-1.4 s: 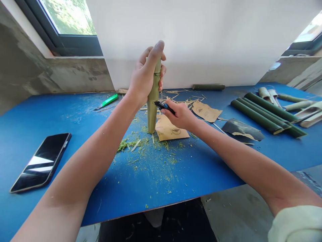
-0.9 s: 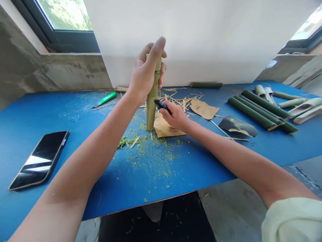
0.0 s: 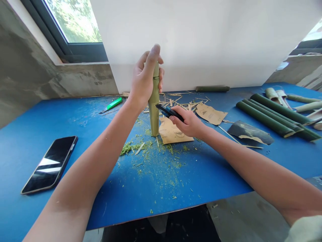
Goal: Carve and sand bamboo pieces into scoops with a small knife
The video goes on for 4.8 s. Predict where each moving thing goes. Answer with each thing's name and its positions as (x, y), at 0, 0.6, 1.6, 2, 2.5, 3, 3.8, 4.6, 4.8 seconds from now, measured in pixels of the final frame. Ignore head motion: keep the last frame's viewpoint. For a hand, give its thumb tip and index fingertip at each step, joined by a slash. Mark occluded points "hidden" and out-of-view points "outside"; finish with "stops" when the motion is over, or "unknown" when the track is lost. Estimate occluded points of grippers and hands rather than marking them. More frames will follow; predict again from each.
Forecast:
pale green carved bamboo tube: (154, 100) (161, 103) (159, 100) (158, 100) (158, 98) stops
small black and blue knife: (170, 112) (170, 109) (169, 107) (166, 108) (166, 110) (169, 108) (165, 105) (164, 114) (164, 114)
left hand: (165, 36)/(161, 65) (180, 41)/(172, 67) (177, 48)/(171, 67) (171, 53)/(168, 66) (171, 52)/(168, 67) (171, 55)/(167, 67) (171, 53)/(168, 66) (168, 52)/(165, 66) (166, 54)/(165, 65)
right hand: (169, 118)/(169, 116) (167, 112)/(167, 112) (167, 108)/(165, 105) (163, 109)/(165, 107) (162, 111)/(162, 110) (164, 108)/(165, 108) (162, 106)/(163, 106) (160, 115)/(159, 114) (160, 115)/(159, 115)

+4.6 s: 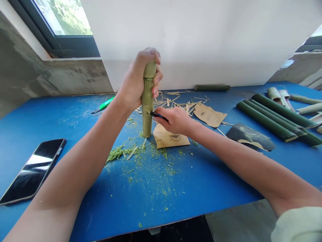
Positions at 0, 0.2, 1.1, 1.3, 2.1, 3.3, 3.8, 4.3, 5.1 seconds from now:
small black and blue knife: (159, 116) (159, 115) (154, 129) (152, 132) (159, 110) (159, 109) (158, 111) (151, 129) (152, 118)
left hand: (159, 45)/(156, 62) (157, 48)/(157, 62) (148, 48)/(148, 61) (148, 47)/(150, 61) (162, 39)/(156, 62) (159, 45)/(156, 63) (156, 46)/(155, 62) (150, 46)/(151, 61) (146, 42)/(147, 59)
right hand: (153, 117)/(154, 115) (153, 117)/(154, 116) (151, 131)/(155, 128) (150, 136)/(155, 132) (154, 112)/(157, 109) (153, 113)/(156, 114) (152, 113)/(157, 116) (150, 129)/(152, 127) (151, 120)/(152, 118)

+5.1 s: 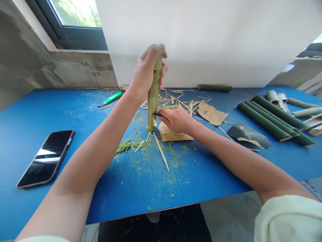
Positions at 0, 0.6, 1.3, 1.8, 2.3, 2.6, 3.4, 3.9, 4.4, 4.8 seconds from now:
pale green carved bamboo tube: (153, 94) (155, 94) (154, 93) (155, 95) (156, 96) (150, 95) (154, 96) (142, 91) (156, 94) (157, 96)
small black and blue knife: (159, 115) (159, 117) (156, 119) (156, 122) (156, 123) (160, 122) (159, 128) (163, 127) (165, 105) (165, 103)
left hand: (165, 42)/(162, 57) (167, 45)/(167, 59) (164, 46)/(162, 59) (163, 48)/(163, 60) (165, 48)/(162, 60) (154, 45)/(153, 55) (162, 48)/(164, 61) (135, 45)/(138, 54) (174, 37)/(165, 59) (174, 34)/(168, 60)
right hand: (158, 116)/(158, 114) (157, 119)/(159, 118) (155, 122)/(156, 120) (155, 125)/(157, 122) (156, 125)/(158, 123) (161, 113)/(162, 122) (158, 121)/(160, 123) (160, 130)/(162, 129) (162, 106)/(164, 106) (162, 104)/(162, 102)

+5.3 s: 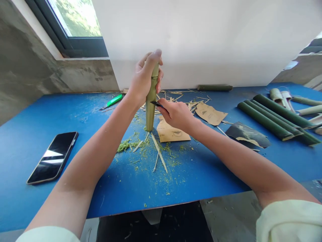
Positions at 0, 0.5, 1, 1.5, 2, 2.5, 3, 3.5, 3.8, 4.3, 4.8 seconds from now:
small black and blue knife: (160, 106) (158, 111) (159, 113) (156, 123) (157, 127) (160, 118) (159, 100) (159, 102) (160, 105) (160, 108) (156, 107)
left hand: (165, 46)/(160, 66) (163, 54)/(161, 68) (163, 52)/(159, 67) (163, 52)/(160, 67) (151, 52)/(149, 63) (146, 39)/(148, 62) (154, 44)/(156, 62) (157, 53)/(158, 64) (155, 55)/(158, 65) (158, 53)/(158, 64) (154, 54)/(158, 65)
right hand: (158, 107)/(158, 108) (156, 114)/(157, 113) (155, 117)/(156, 118) (154, 125)/(156, 122) (154, 128)/(159, 125) (156, 121)/(161, 120) (155, 101)/(159, 100) (156, 103)/(159, 103) (155, 107)/(157, 108) (154, 109)/(156, 111) (153, 115)/(155, 117)

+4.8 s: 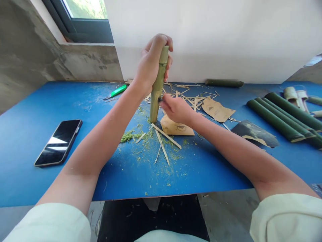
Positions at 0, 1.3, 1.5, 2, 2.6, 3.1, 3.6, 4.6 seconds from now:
pale green carved bamboo tube: (157, 86) (146, 84) (145, 85) (157, 89) (158, 86) (157, 87) (158, 87) (157, 85)
small black and blue knife: (162, 99) (158, 123) (160, 116) (167, 96) (164, 96) (162, 98) (164, 91) (163, 106)
left hand: (165, 36)/(168, 50) (145, 33)/(146, 44) (143, 27)/(146, 44) (171, 32)/(169, 51) (169, 37)/(171, 50) (166, 37)/(168, 49) (167, 36)/(169, 50) (159, 36)/(167, 50)
right hand: (158, 107)/(160, 109) (158, 125)/(161, 124) (159, 117)/(161, 117) (164, 96)/(167, 97) (162, 98)/(164, 99) (161, 99)/(162, 100) (163, 93)/(163, 90) (157, 110)/(160, 111)

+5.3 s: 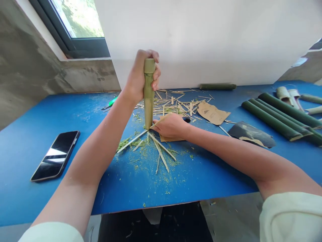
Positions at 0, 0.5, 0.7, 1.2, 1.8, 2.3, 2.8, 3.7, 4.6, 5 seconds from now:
small black and blue knife: (159, 124) (158, 110) (155, 99) (156, 101) (157, 104) (157, 107) (160, 108) (164, 102) (161, 108) (164, 104)
left hand: (150, 52)/(154, 64) (148, 49)/(149, 61) (148, 51)/(151, 61) (153, 52)/(156, 63) (156, 52)/(157, 63) (152, 51)/(154, 62) (141, 44)/(146, 61) (148, 52)/(151, 63) (153, 52)/(156, 63) (142, 51)/(144, 60)
right hand: (152, 129)/(159, 128) (156, 110)/(159, 108) (154, 102)/(156, 100) (156, 104)/(157, 105) (156, 108)/(156, 110) (156, 110)/(156, 110) (158, 111)/(161, 112) (163, 105)/(162, 103) (160, 114)/(162, 113) (162, 108)/(164, 108)

